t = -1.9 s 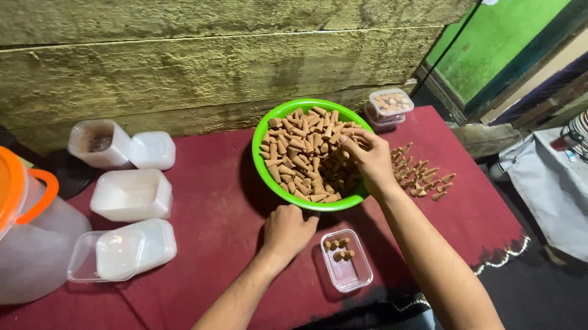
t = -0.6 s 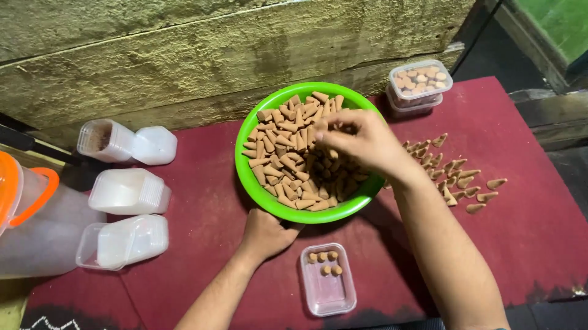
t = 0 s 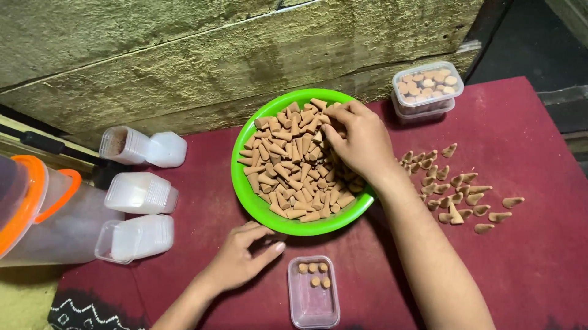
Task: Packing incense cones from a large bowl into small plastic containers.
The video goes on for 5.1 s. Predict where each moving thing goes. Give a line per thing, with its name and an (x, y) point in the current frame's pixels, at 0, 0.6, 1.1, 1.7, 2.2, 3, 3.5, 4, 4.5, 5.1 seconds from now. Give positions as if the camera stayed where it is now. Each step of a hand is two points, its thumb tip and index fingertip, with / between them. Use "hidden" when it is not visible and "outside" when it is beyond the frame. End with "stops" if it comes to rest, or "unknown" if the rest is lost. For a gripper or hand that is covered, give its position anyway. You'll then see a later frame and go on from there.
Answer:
left hand: (282, 247)/(278, 244) (320, 194)/(315, 184) (318, 188)/(310, 184) (283, 203)/(279, 192) (282, 171)/(283, 162) (219, 174)/(220, 159) (210, 175)/(218, 154) (215, 174)/(221, 155) (220, 172)/(224, 153) (218, 174)/(225, 157)
right hand: (325, 126)/(325, 108) (322, 128)/(327, 115) (325, 127)/(326, 114) (321, 132)/(321, 118) (328, 176)/(331, 179) (256, 207)/(239, 186) (276, 214)/(275, 199) (253, 211)/(246, 197) (283, 209)/(281, 191) (318, 164)/(309, 144)

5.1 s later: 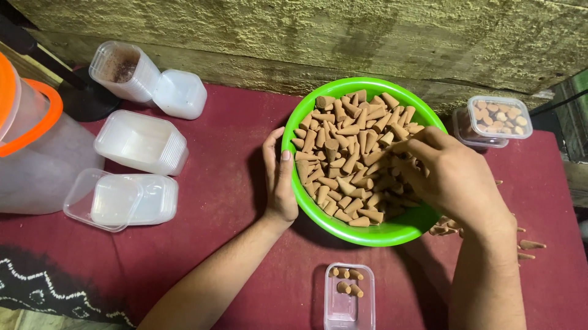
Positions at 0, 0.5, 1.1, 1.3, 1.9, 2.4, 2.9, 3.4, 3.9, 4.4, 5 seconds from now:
left hand: (286, 154)/(286, 132) (289, 154)/(289, 132) (292, 150)/(286, 126) (288, 154)/(288, 131) (290, 154)/(290, 132) (292, 150)/(287, 126) (292, 150)/(286, 126) (293, 155)/(281, 129) (303, 156)/(307, 128) (331, 179)/(334, 165) (333, 181)/(339, 147)
right hand: (398, 172)/(393, 147) (351, 190)/(339, 171) (374, 186)/(381, 174) (394, 167)/(402, 159) (411, 173)/(416, 169) (348, 194)/(346, 185) (341, 198)/(341, 194) (350, 200)/(352, 192) (346, 202)/(351, 195) (368, 192)/(366, 170) (379, 175)/(383, 129)

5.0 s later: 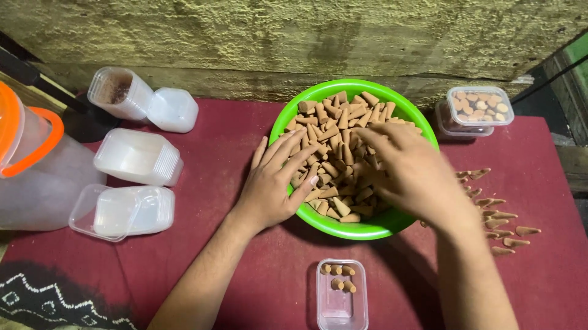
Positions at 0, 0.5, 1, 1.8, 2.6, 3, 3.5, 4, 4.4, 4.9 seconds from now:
left hand: (314, 180)/(318, 147) (311, 180)/(309, 170) (313, 178)/(313, 152) (296, 170)/(293, 127) (301, 169)/(300, 131) (303, 169)/(303, 131) (303, 169)/(302, 133) (310, 170)/(304, 134) (316, 174)/(304, 135) (315, 174)/(305, 136)
right hand: (357, 171)/(356, 127) (329, 198)/(326, 167) (377, 172)/(352, 147) (341, 178)/(345, 139) (369, 159)/(370, 122) (365, 164)/(377, 127) (347, 163)/(372, 134) (319, 187)/(309, 157) (372, 164)/(367, 131) (353, 210)/(361, 148)

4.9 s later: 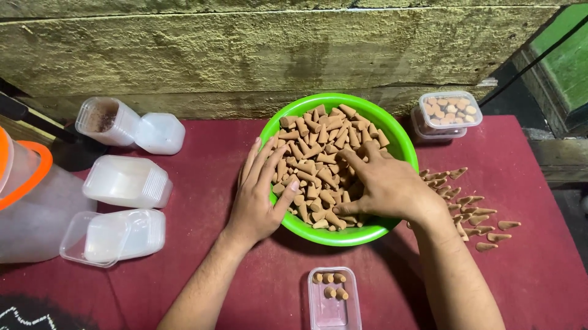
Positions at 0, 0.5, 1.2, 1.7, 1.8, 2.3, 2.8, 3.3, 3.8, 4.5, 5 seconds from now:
green plastic bowl of incense cones: (338, 170) (338, 170) (339, 170) (336, 170) (335, 170) (333, 170) (333, 170) (331, 170) (335, 170) (322, 171) (320, 171)
left hand: (297, 185)/(285, 149) (297, 184)/(284, 148) (297, 183)/(285, 148) (296, 183)/(285, 148) (297, 185)/(284, 149) (307, 193)/(293, 156) (298, 191)/(290, 154) (298, 189)/(291, 155) (285, 178)/(261, 142) (242, 155)/(231, 141) (227, 152)/(236, 142)
right hand: (337, 217)/(341, 157) (342, 214)/(338, 154) (335, 199)/(331, 166) (325, 184)/(315, 157) (322, 180)/(314, 152) (301, 181)/(289, 145) (325, 170)/(307, 137) (374, 182)/(367, 145) (393, 146)/(406, 119) (392, 165)/(404, 161) (346, 190)/(345, 179)

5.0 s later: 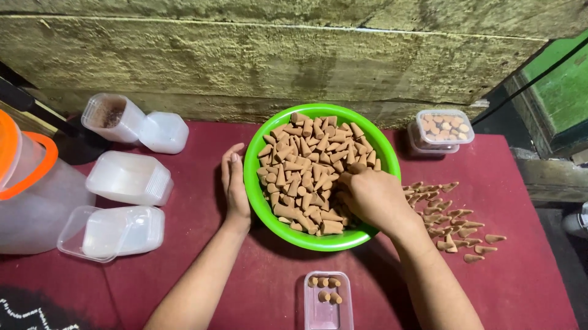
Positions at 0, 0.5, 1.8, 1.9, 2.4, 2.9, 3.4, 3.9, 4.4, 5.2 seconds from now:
brown incense cone: hidden hidden hidden hidden hidden (343, 187) (345, 259) (318, 298) (319, 303) (315, 297)
right hand: (345, 196)/(344, 186) (366, 167)/(348, 157) (339, 200)/(338, 193) (336, 199)/(339, 192) (338, 202)/(344, 185) (339, 195)/(344, 181) (338, 266)/(336, 247) (316, 304)/(311, 295) (311, 302)/(311, 298) (355, 188)/(348, 185)

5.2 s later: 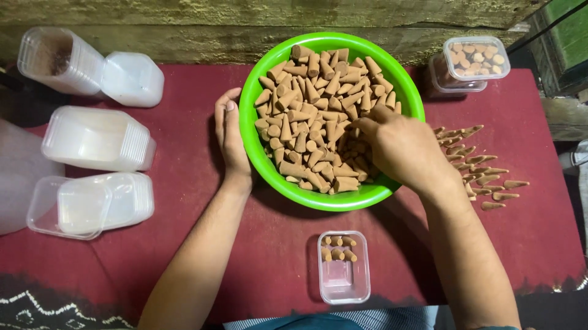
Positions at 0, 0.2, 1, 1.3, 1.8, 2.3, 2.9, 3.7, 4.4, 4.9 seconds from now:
green plastic bowl of incense cones: (332, 122) (332, 124) (320, 126) (335, 124) stops
brown incense cone: hidden hidden (425, 117) (409, 123) (431, 121) (424, 120) (422, 115) stops
left hand: (230, 101)/(239, 89) (231, 100)/(242, 89) (231, 103)/(232, 94) (247, 101)/(234, 83) (388, 157)/(384, 147) (376, 153)/(369, 146) (381, 160)/(393, 146) (390, 159)/(392, 160) (389, 163)/(387, 157) (393, 165)/(392, 161)
right hand: (369, 138)/(360, 135) (366, 138)/(361, 130) (428, 118)/(439, 110) (414, 124)/(421, 121) (441, 115)/(448, 112) (436, 117)/(435, 111) (438, 112)/(440, 107) stops

